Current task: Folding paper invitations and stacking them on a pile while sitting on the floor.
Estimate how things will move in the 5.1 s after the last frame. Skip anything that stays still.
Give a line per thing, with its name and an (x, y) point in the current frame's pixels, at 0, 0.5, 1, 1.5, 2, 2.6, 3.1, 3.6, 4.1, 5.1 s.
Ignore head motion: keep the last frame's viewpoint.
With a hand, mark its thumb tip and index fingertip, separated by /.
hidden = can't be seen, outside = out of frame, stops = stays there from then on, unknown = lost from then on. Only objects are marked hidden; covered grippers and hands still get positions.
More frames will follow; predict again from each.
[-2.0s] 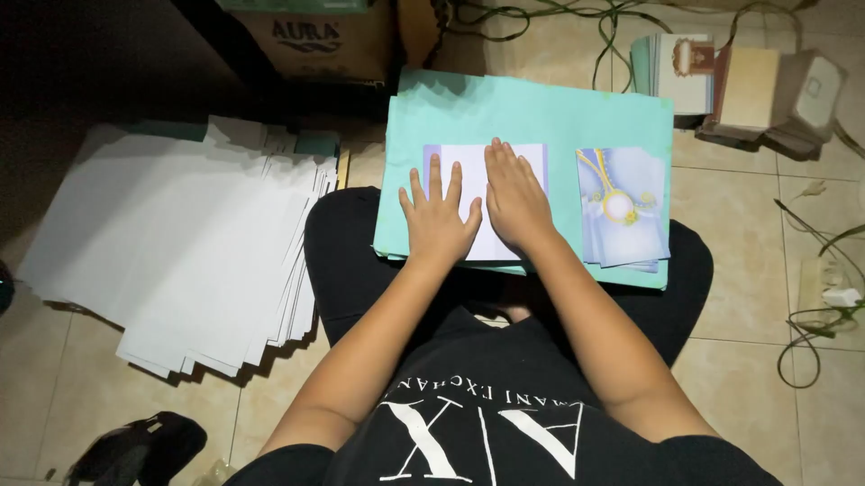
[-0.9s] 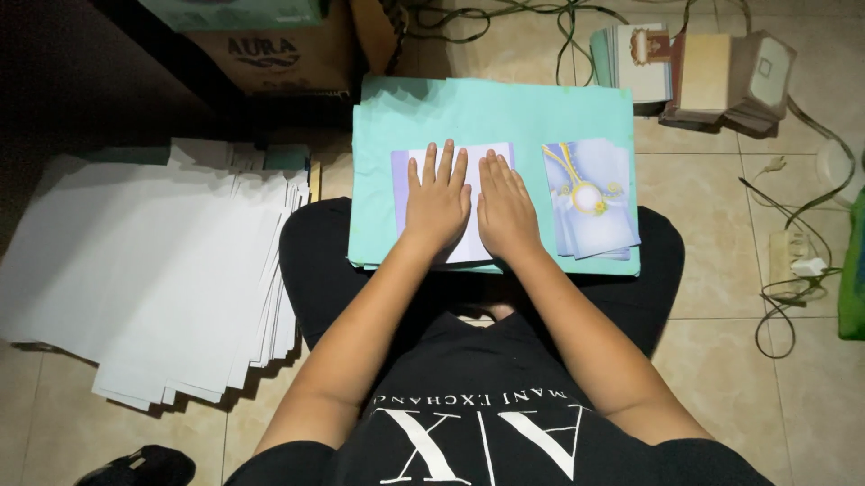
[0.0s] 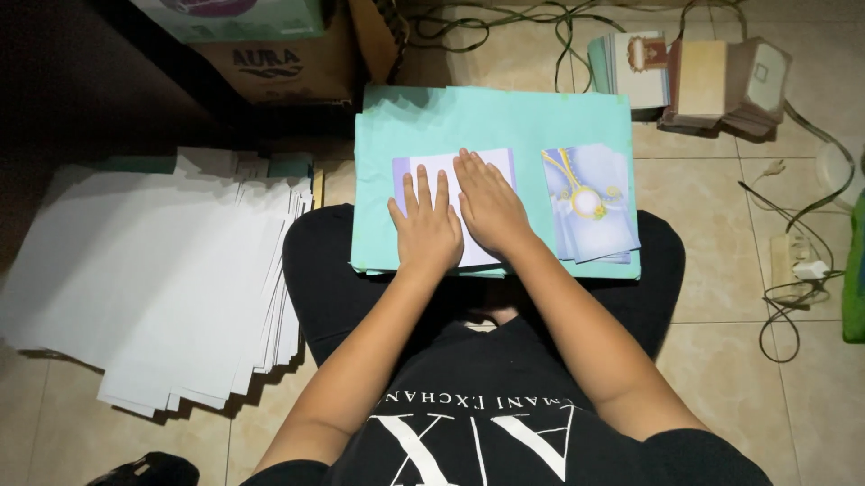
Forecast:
left hand: (449, 208)/(442, 175) (448, 209)/(441, 175) (456, 208)/(443, 174) (469, 221)/(464, 185) (462, 213)/(456, 178) (447, 214)/(443, 179) (449, 214)/(443, 179) (468, 198)/(460, 164) (468, 204)/(457, 170) (448, 206)/(435, 173)
right hand: (461, 195)/(457, 160) (459, 192)/(453, 158) (477, 224)/(478, 190) (476, 223)/(478, 190) (476, 223)/(478, 189) (464, 224)/(460, 187) (474, 193)/(473, 163) (484, 201)/(485, 167) (485, 201)/(485, 167) (465, 225)/(459, 192)

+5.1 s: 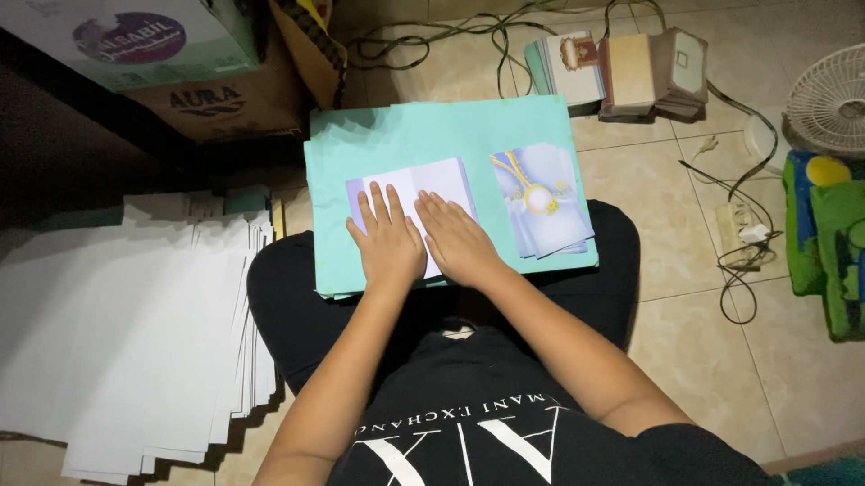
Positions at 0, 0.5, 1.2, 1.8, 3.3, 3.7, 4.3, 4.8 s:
lavender invitation card with gold ornament: (542, 200) (542, 200) (542, 200) (542, 200) (542, 201) (527, 195) (429, 216) (419, 216)
left hand: (406, 220)/(390, 190) (406, 221)/(390, 190) (417, 213)/(399, 183) (429, 223)/(421, 190) (404, 229)/(388, 198) (405, 229)/(391, 201) (388, 229)/(360, 201) (386, 229)/(362, 199)
right hand: (426, 237)/(415, 205) (425, 237)/(414, 203) (443, 212)/(441, 180) (445, 212)/(441, 179) (549, 237)/(590, 220) (555, 220)/(565, 205) (439, 241)/(466, 199) (431, 265)/(463, 211)

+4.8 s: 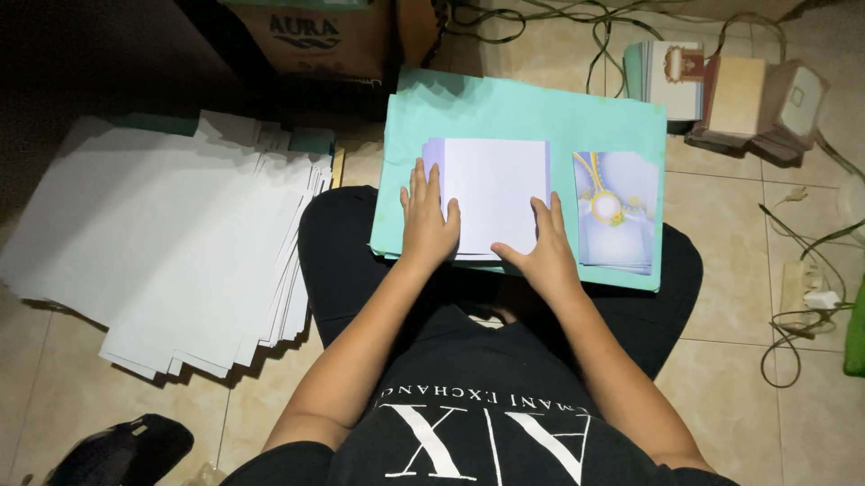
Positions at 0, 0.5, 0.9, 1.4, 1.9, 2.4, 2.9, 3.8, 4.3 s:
left hand: (452, 201)/(434, 166) (454, 204)/(436, 168) (459, 210)/(436, 174) (469, 210)/(452, 176) (469, 211)/(452, 175) (472, 215)/(453, 180) (472, 216)/(453, 178) (496, 182)/(487, 149) (495, 192)/(495, 155)
right hand: (490, 248)/(534, 202) (499, 248)/(539, 202) (502, 248)/(537, 211) (484, 239)/(490, 207) (485, 264)/(490, 211) (486, 265)/(487, 213) (486, 215)/(487, 179) (518, 195)/(519, 162) (518, 197)/(519, 163)

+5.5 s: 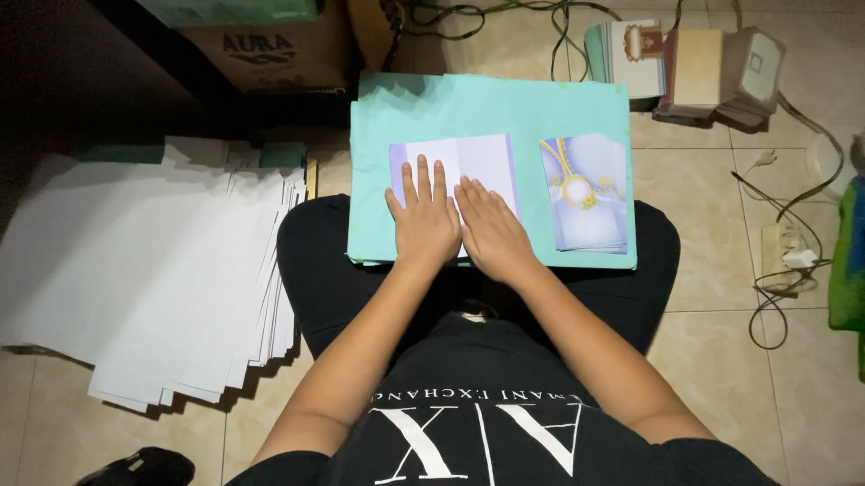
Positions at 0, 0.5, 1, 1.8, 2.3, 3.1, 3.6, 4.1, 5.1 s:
lavender invitation card with gold ornament: (582, 192) (582, 192) (582, 192) (582, 192) (582, 192) (581, 192) (581, 195) (585, 193) (509, 218)
left hand: (449, 199)/(438, 165) (450, 197)/(436, 163) (468, 192)/(460, 155) (465, 219)/(463, 183) (466, 220)/(463, 180) (466, 220)/(464, 181) (467, 221)/(464, 181) (467, 220)/(465, 180) (490, 226)/(463, 184)
right hand: (462, 226)/(456, 189) (481, 196)/(483, 163) (480, 199)/(483, 164) (481, 200)/(483, 165) (564, 224)/(587, 204) (606, 226)/(621, 216) (604, 224)/(625, 218) (552, 232)/(588, 214) (549, 236)/(543, 227)

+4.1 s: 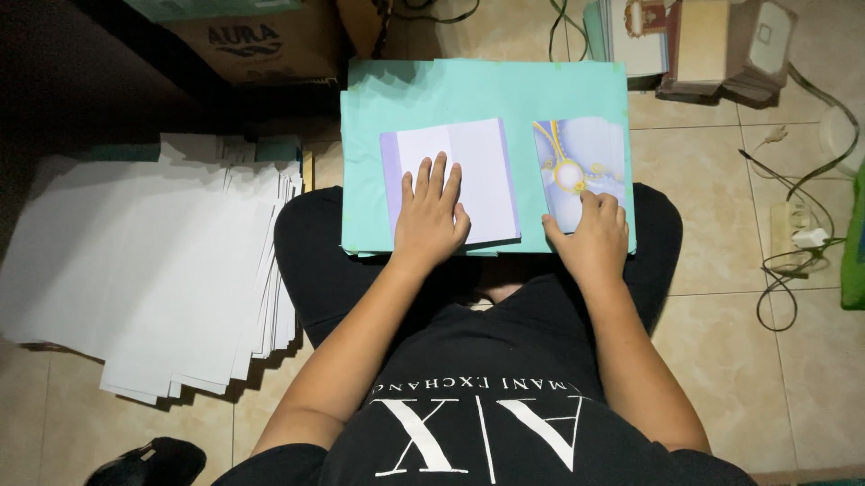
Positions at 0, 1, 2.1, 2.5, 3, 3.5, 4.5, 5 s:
lavender invitation card with gold ornament: (580, 177) (500, 205) (457, 179) (450, 181) stops
left hand: (460, 208)/(457, 167) (481, 214)/(453, 172) (414, 208)/(388, 163) (423, 203)/(397, 170) (427, 203)/(398, 173) (437, 203)/(414, 167) stops
right hand: (547, 218)/(584, 198) (542, 222)/(536, 213) (501, 205)/(501, 170) (506, 204)/(500, 166) (498, 208)/(505, 171) (463, 204)/(456, 174) (455, 218)/(450, 180) (463, 167)/(469, 134)

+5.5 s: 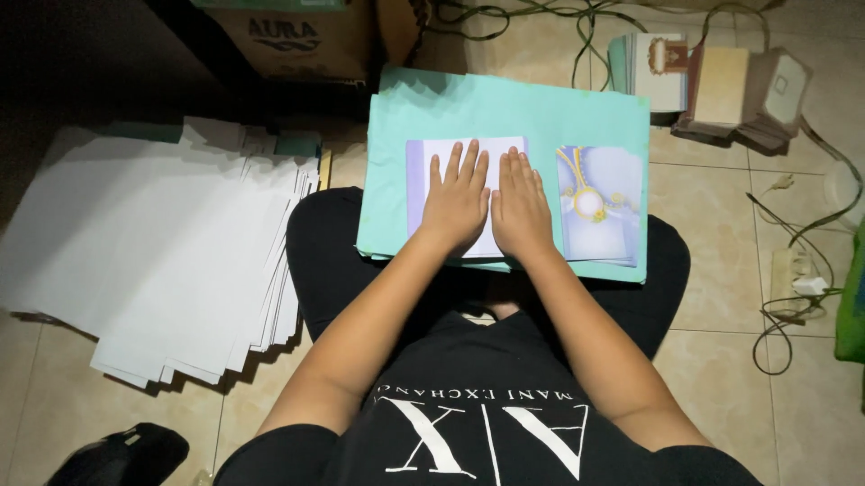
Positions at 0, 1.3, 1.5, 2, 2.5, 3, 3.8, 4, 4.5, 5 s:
left hand: (487, 188)/(486, 155) (461, 200)/(453, 165) (459, 199)/(450, 165) (462, 201)/(449, 165) (483, 169)/(474, 137) (480, 207)/(479, 170) (482, 174)/(477, 140) (483, 178)/(476, 144) (481, 203)/(475, 168) (476, 203)/(474, 170)
right hand: (496, 193)/(504, 159) (473, 195)/(468, 157) (471, 189)/(471, 153) (475, 176)/(475, 142) (491, 195)/(498, 162) (492, 196)/(497, 161) (494, 197)/(498, 161) (492, 197)/(498, 161) (562, 245)/(612, 216) (570, 252)/(634, 226)

